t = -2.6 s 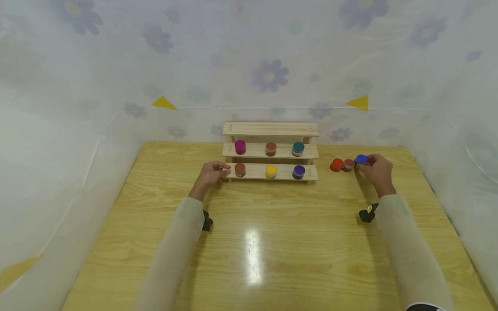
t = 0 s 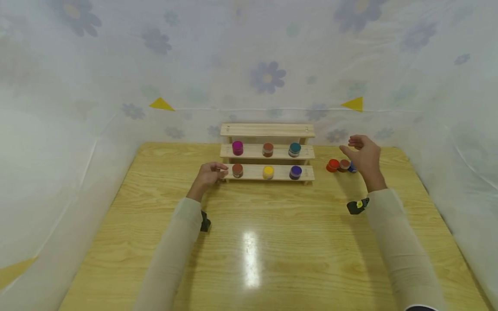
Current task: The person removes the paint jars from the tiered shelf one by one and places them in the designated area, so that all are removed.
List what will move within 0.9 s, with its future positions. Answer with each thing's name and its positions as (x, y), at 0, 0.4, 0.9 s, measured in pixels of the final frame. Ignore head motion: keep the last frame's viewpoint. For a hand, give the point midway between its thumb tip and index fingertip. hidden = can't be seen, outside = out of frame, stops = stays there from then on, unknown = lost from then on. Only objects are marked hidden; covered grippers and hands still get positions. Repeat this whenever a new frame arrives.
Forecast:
right hand: (348, 141) (332, 138) (317, 140)

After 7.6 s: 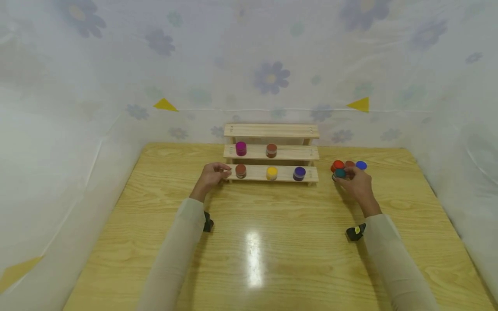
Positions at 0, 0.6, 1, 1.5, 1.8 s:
right hand: (342, 175) (346, 166) (340, 158) (328, 149) (322, 146)

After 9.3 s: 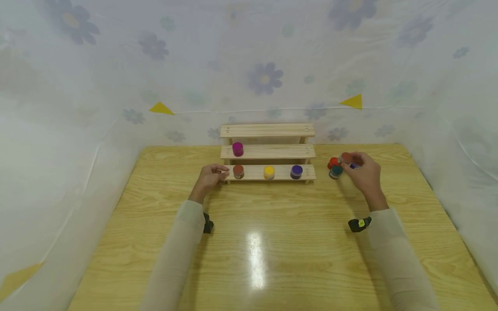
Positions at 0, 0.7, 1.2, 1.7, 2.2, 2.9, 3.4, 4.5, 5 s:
brown paint jar: (346, 159) (351, 165) (352, 168) (349, 171) stops
right hand: (348, 159) (355, 165) (356, 169) (353, 171) (352, 173) (356, 171) (357, 161) (327, 144) (314, 140)

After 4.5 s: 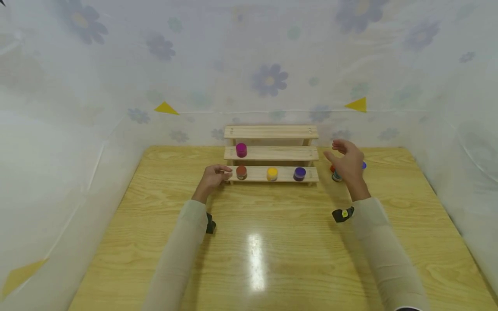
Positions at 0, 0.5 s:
right hand: (331, 146) (318, 142)

